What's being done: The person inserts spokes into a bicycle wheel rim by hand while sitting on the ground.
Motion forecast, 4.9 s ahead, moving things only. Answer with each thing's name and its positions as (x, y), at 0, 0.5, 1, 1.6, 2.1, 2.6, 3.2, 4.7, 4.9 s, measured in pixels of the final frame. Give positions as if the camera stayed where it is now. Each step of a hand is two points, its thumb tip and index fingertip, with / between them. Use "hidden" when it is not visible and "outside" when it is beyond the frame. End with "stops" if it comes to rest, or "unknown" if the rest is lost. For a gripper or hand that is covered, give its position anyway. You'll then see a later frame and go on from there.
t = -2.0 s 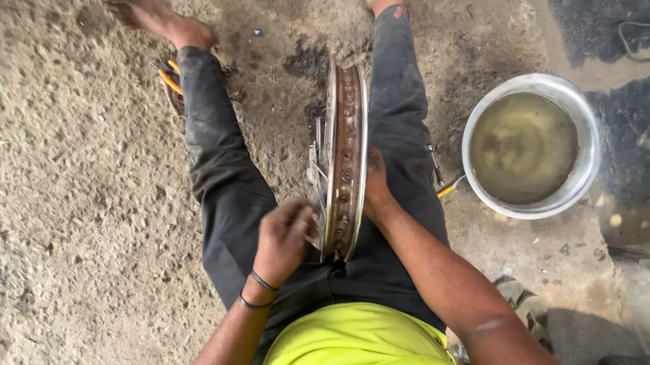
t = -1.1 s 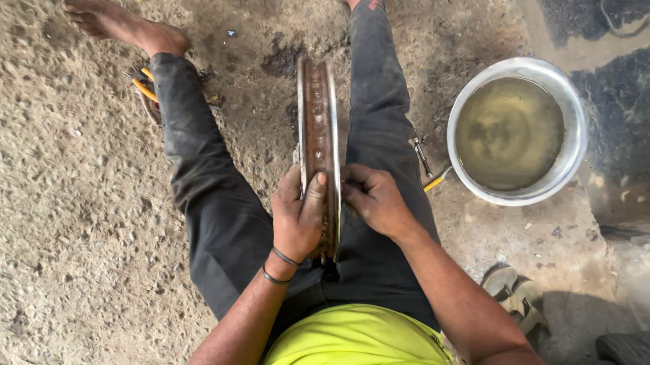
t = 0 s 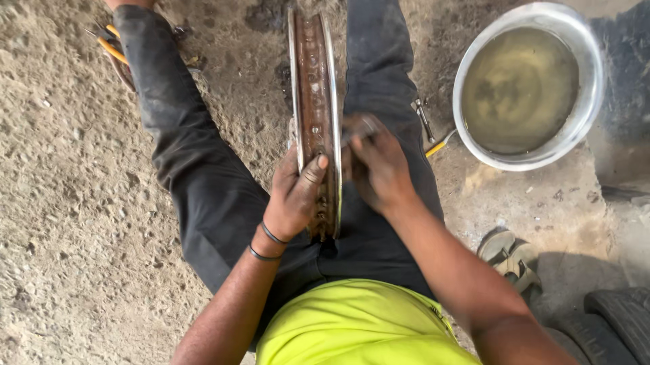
rusty spoked wheel rim: (316, 124) (320, 125) (317, 123) (319, 117) (322, 111) (315, 124) (314, 127) (298, 104) (296, 104)
small silver spanner: (353, 134) (324, 162) (295, 190) (391, 131) (352, 152) (345, 146) hidden (336, 73) (317, 69)
left hand: (321, 159)/(327, 140) (329, 161)/(297, 104) (290, 196)/(291, 170) (323, 154)/(295, 124) (328, 142)/(324, 142) (314, 140)/(324, 140) (325, 60)/(324, 76) (289, 91)/(298, 90) (294, 89)/(292, 62)
right hand: (355, 145)/(351, 137) (312, 139)/(309, 119) (328, 131)/(319, 135) (391, 123)/(382, 114) (353, 151)/(344, 149) (347, 139)/(338, 141) (342, 88)/(334, 86) (331, 81)/(323, 84) (326, 73)/(313, 75)

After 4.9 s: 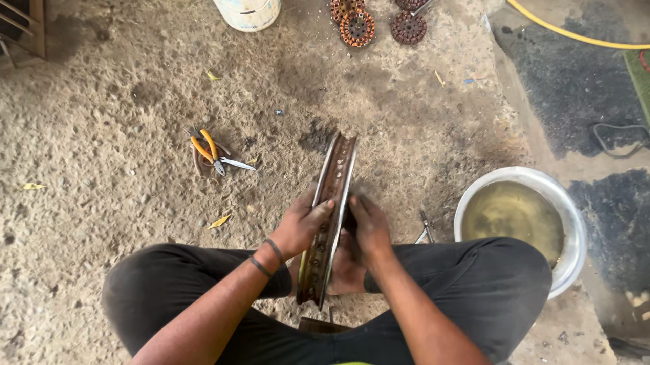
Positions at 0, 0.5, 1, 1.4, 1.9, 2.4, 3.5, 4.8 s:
rusty spoked wheel rim: (327, 219) (332, 217) (328, 213) (330, 214) (332, 216) (332, 216) (358, 211) (327, 209)
small silver spanner: (349, 200) (315, 188) (277, 174) (315, 206) (359, 244) (366, 211) hidden (366, 209)
left hand: (328, 208)/(330, 189) (327, 239)/(304, 238) (274, 189)/(283, 189) (329, 202)/(315, 186) (338, 206)/(339, 219) (337, 206)/(341, 212) (360, 234)/(351, 227) (312, 191)/(305, 190)
right hand: (354, 202)/(343, 201) (343, 216)/(334, 208) (361, 198)/(355, 201) (376, 206)/(376, 195) (350, 221)/(349, 212) (367, 214)/(368, 215) (359, 195)/(355, 194) (368, 204)/(371, 204)

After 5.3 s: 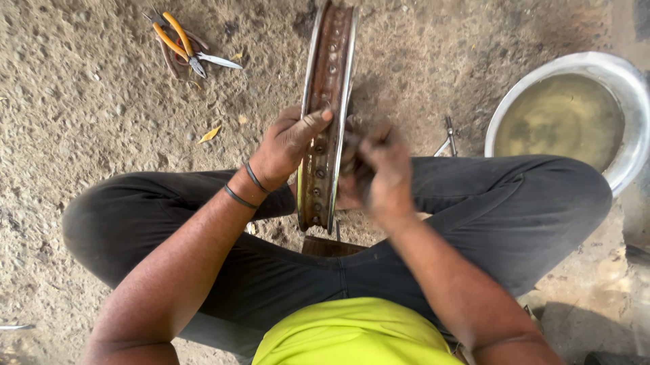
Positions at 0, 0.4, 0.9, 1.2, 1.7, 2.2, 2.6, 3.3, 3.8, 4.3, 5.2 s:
rusty spoked wheel rim: (327, 118) (328, 118) (342, 119) (343, 118) (331, 118) (331, 118) (334, 117) (333, 117) (331, 116) (331, 117) (344, 124)
small silver spanner: (357, 137) (372, 117) (332, 93) (304, 77) (251, 46) (321, 103) (359, 133) (360, 135) (366, 137) (349, 167) (324, 147)
left hand: (325, 112)/(333, 125) (328, 122)/(341, 128) (358, 131)/(349, 77) (324, 168)/(314, 161) (243, 67)/(241, 53) (323, 105)/(308, 82) (337, 115)/(338, 129) (337, 115)/(342, 130) (335, 116)/(344, 126) (330, 126)/(342, 116) (358, 116)/(341, 63)
right hand: (356, 149)/(363, 146) (370, 118)/(372, 116) (346, 113)/(338, 117) (346, 115)/(337, 123) (376, 107)/(368, 116) (382, 117)/(367, 114) (364, 137)/(354, 140) (368, 131)/(372, 126) (373, 147)/(378, 139) (351, 164)/(356, 158) (364, 113)/(354, 113)

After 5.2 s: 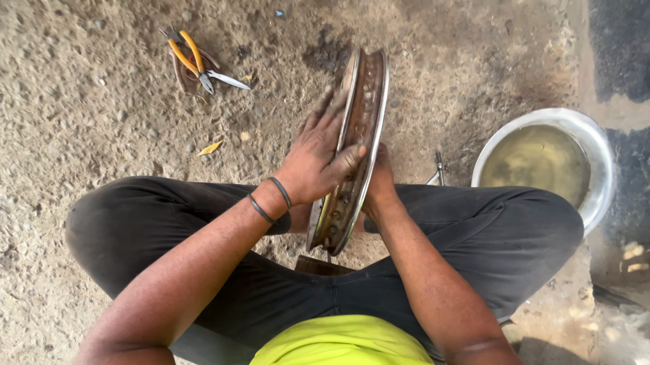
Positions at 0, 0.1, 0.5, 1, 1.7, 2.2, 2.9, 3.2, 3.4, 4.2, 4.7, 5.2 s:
rusty spoked wheel rim: (350, 152) (350, 152) (348, 148) (343, 157) (338, 160) (342, 155) (340, 154) (348, 157) (349, 157) (343, 160) (339, 153) (336, 150)
small silver spanner: (332, 172) (330, 169) (320, 161) (319, 135) (352, 162) (376, 181) (388, 139) (390, 142) (392, 144) (397, 155) (371, 150) (363, 162)
left hand: (368, 147)/(357, 100) (367, 145)/(342, 121) (316, 161)/(326, 153) (309, 133)/(317, 127) (345, 131)/(332, 116) (350, 139)/(347, 142) (349, 138)/(355, 134) (361, 146)/(342, 125) (347, 171)/(336, 160) (355, 172)/(352, 163) (346, 148)/(345, 156) (333, 146)/(338, 144)
right hand: (366, 144)/(356, 143) (363, 142)/(353, 141) (360, 142)/(353, 138) (388, 134)/(380, 137) (381, 145)/(371, 133) (363, 157)/(362, 140) (379, 141)/(380, 137) (357, 139)/(348, 143) (355, 153)/(351, 144) (404, 152)/(394, 152) (365, 162)/(362, 149) (367, 166)/(370, 164)

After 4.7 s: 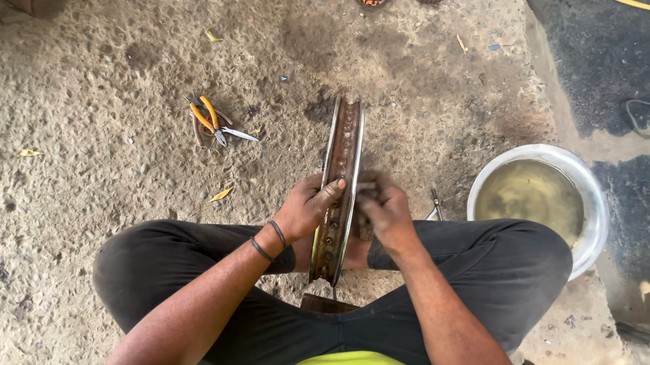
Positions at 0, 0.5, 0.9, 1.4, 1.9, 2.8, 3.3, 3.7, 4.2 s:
small silver spanner: (366, 187) (358, 197) (364, 196) (372, 194) (374, 195) (379, 196) (361, 194) stops
left hand: (342, 185)/(343, 193) (332, 186)/(337, 184) (338, 179)/(343, 184) (336, 182)/(346, 182) (359, 185)/(346, 160) (343, 210)/(359, 193) (340, 180)/(337, 179) (336, 177)/(334, 185) (329, 180)/(338, 181)
right hand: (361, 198)/(357, 186) (362, 201)/(364, 198) (354, 206)/(351, 200) (366, 199)/(375, 196) (351, 180)/(346, 177) (374, 201)/(366, 196) (354, 202)/(346, 192) (355, 197)/(356, 185) (360, 198)/(364, 198)

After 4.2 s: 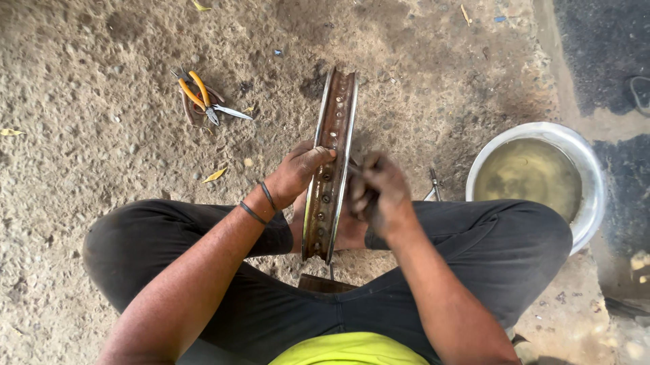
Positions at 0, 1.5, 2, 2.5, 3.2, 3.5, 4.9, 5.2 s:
small silver spanner: (356, 168) (385, 177) hidden hidden (370, 179) (360, 181) hidden (289, 131)
left hand: (326, 157)/(335, 159) (356, 193)/(359, 182) (337, 151)/(336, 148) (340, 156)/(338, 160) (342, 156)/(337, 173) (339, 157)/(347, 161) (321, 172)/(323, 175) (282, 138)/(287, 134)
right hand: (358, 175)/(362, 175) (383, 178)/(371, 176) (357, 179)/(347, 165) (350, 170)/(349, 157) (363, 184)/(355, 177) (362, 185)/(366, 178) (351, 161)/(342, 158) (368, 152)/(363, 160)

